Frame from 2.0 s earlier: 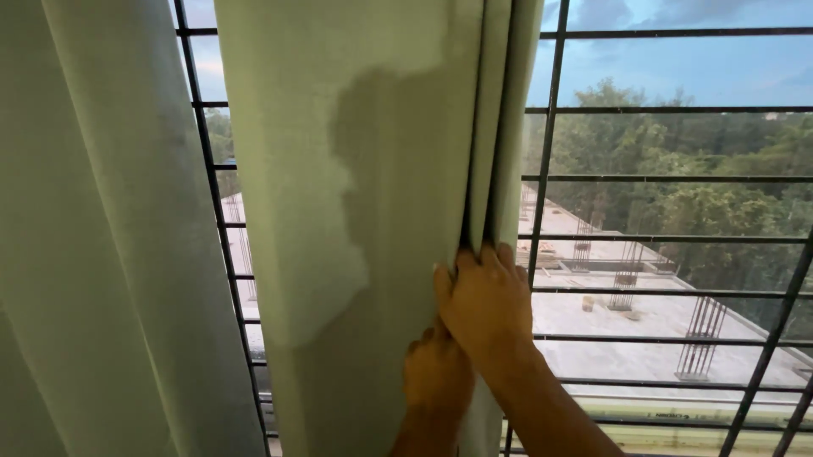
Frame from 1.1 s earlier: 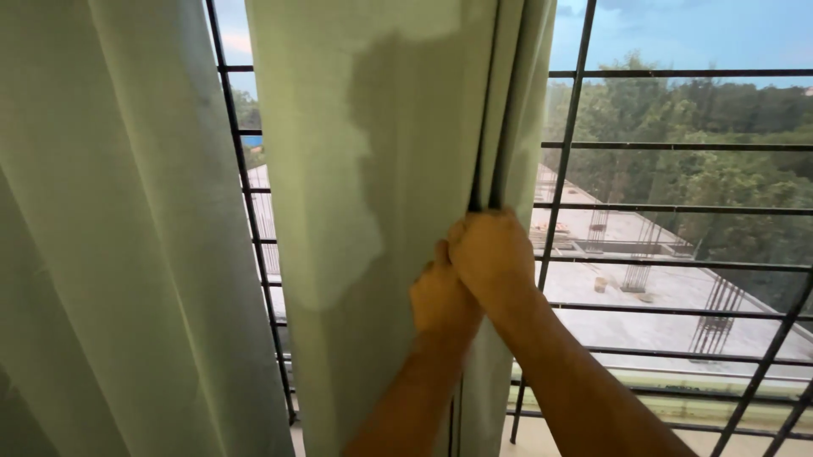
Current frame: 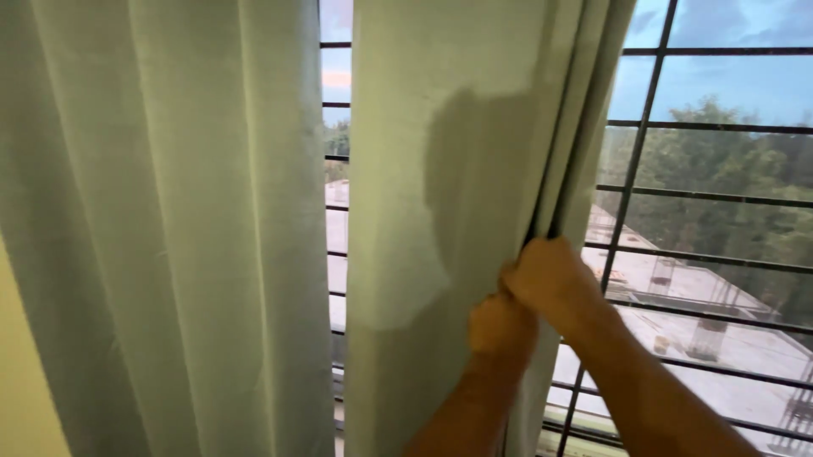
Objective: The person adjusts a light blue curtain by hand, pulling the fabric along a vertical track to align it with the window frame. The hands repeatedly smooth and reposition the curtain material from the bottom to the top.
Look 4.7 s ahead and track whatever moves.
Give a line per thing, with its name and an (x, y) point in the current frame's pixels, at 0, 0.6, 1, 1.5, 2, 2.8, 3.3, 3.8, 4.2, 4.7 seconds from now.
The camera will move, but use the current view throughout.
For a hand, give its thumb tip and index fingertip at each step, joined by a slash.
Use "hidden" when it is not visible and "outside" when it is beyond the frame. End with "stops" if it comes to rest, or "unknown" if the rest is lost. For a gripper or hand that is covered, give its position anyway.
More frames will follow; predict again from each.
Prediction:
pleated gray-blue curtain panel: (464, 222) (466, 219) (466, 218) (470, 211) (462, 259) (453, 274) (451, 263) (449, 249) stops
left hand: (527, 304)/(517, 282) (524, 306)/(516, 297) (527, 309)/(521, 308) (525, 328)/(521, 319) (522, 363)/(518, 352) (529, 369)/(522, 367) (524, 374)/(517, 369) (529, 370)/(518, 364) (512, 370)/(507, 369) (519, 376)/(505, 367)
right hand: (508, 257)/(527, 271) (500, 276)/(515, 281) (525, 202)/(549, 212) (520, 245)/(532, 263) (509, 292)/(524, 310) (508, 309)/(525, 321) (513, 311)/(520, 330) (518, 307)/(527, 310) (508, 316)/(523, 329) (511, 317)/(508, 317)

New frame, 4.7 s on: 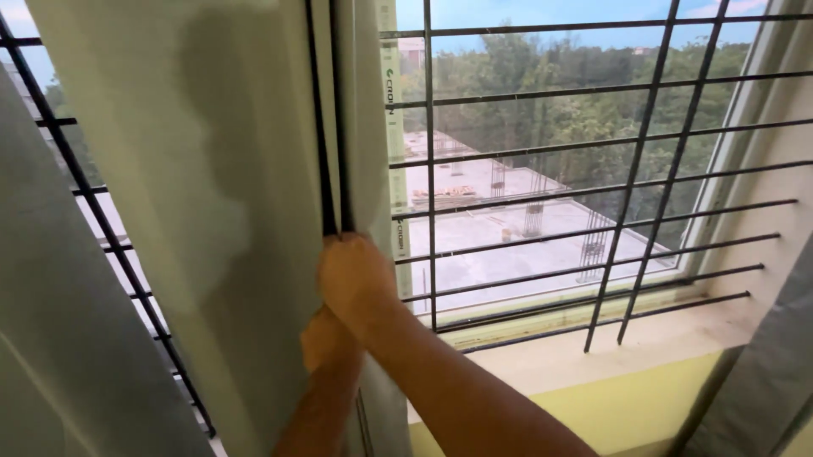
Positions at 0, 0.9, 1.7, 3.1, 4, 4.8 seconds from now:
pleated gray-blue curtain panel: (254, 209) (256, 250) (269, 281) (274, 278) (294, 327) (308, 350)
left hand: (367, 308)/(353, 304) (366, 360)/(351, 357) (375, 358)/(365, 356) (385, 371)/(373, 370) (400, 383)/(395, 383) (398, 366)/(385, 355)
right hand: (334, 257)/(334, 257) (336, 323)/(341, 322) (341, 295)/(348, 304) (346, 329)/(360, 338) (368, 339)/(378, 345) (366, 323)/(379, 331)

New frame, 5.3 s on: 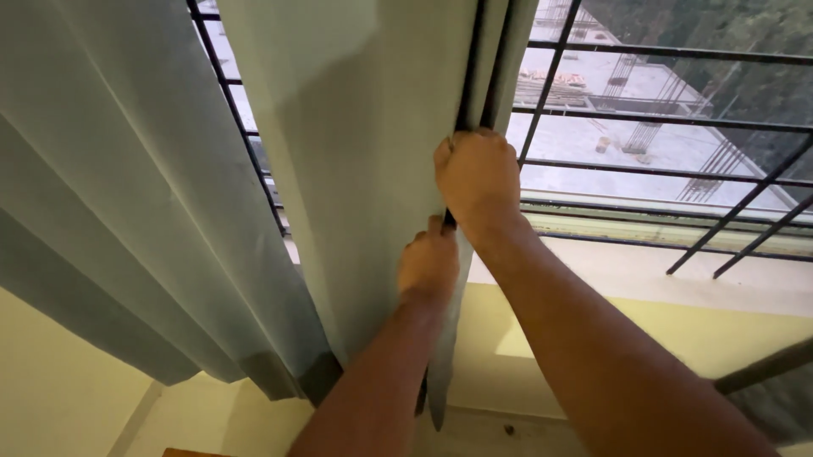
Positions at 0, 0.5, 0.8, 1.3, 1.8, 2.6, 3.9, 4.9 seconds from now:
pleated gray-blue curtain panel: (381, 165) (382, 166) (378, 174) (379, 185) (376, 249) (365, 230) (367, 223) (365, 219)
left hand: (446, 247)/(440, 231) (442, 231)/(442, 225) (434, 238)/(435, 234) (441, 252)/(440, 247) (448, 276)/(448, 263) (437, 259)/(434, 253) (451, 275)/(448, 270) (450, 271)/(449, 271)
right hand: (444, 141)/(455, 157) (448, 146)/(451, 159) (439, 149)/(442, 160) (438, 171)/(449, 178) (447, 212)/(455, 215) (426, 234)/(437, 233) (446, 210)/(456, 209) (431, 208)/(458, 221)

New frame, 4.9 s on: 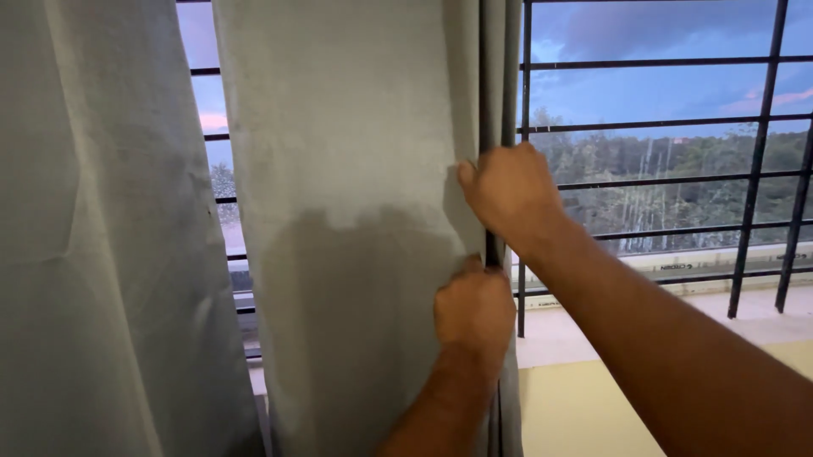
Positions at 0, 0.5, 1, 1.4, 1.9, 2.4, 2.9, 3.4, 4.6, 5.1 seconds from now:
pleated gray-blue curtain panel: (375, 222) (379, 221) (392, 214) (393, 232) (400, 253) (406, 262) (406, 273) (405, 280) stops
left hand: (494, 280)/(492, 287) (499, 305)/(498, 305) (507, 301)/(501, 312) (506, 330)/(503, 337) (532, 326)/(517, 341) (528, 400)/(510, 407) (547, 393)/(509, 399) (545, 404)/(516, 426) (510, 427)/(507, 428) (519, 412)/(508, 420)
right hand: (459, 165)/(491, 189) (474, 252)/(507, 264) (473, 207)/(503, 231) (484, 290)/(514, 296) (498, 233)/(512, 251) (505, 261)/(522, 285) (498, 275)/(522, 300) (498, 283)/(521, 303) (486, 363)/(513, 385) (488, 341)/(514, 366)

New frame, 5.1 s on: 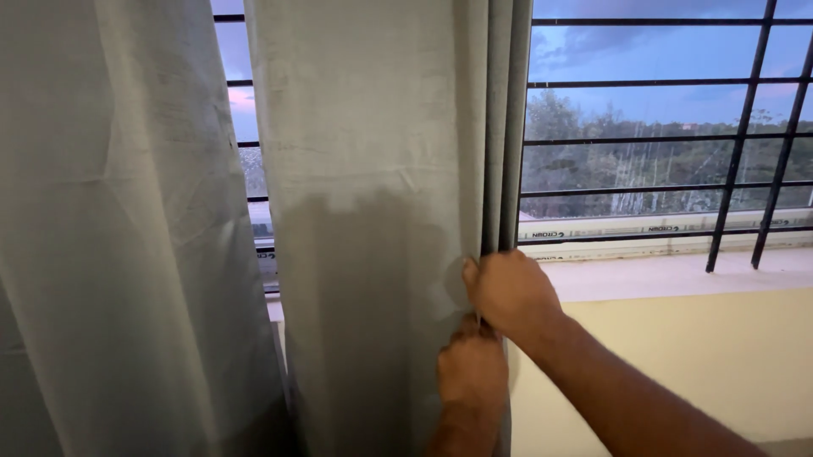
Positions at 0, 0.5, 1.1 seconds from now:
pleated gray-blue curtain panel: (394, 222) (389, 255) (389, 285)
left hand: (493, 334)/(484, 342) (488, 378)/(478, 377) (494, 391)/(480, 393)
right hand: (466, 265)/(488, 289) (460, 307)/(479, 332) (461, 342)/(478, 359)

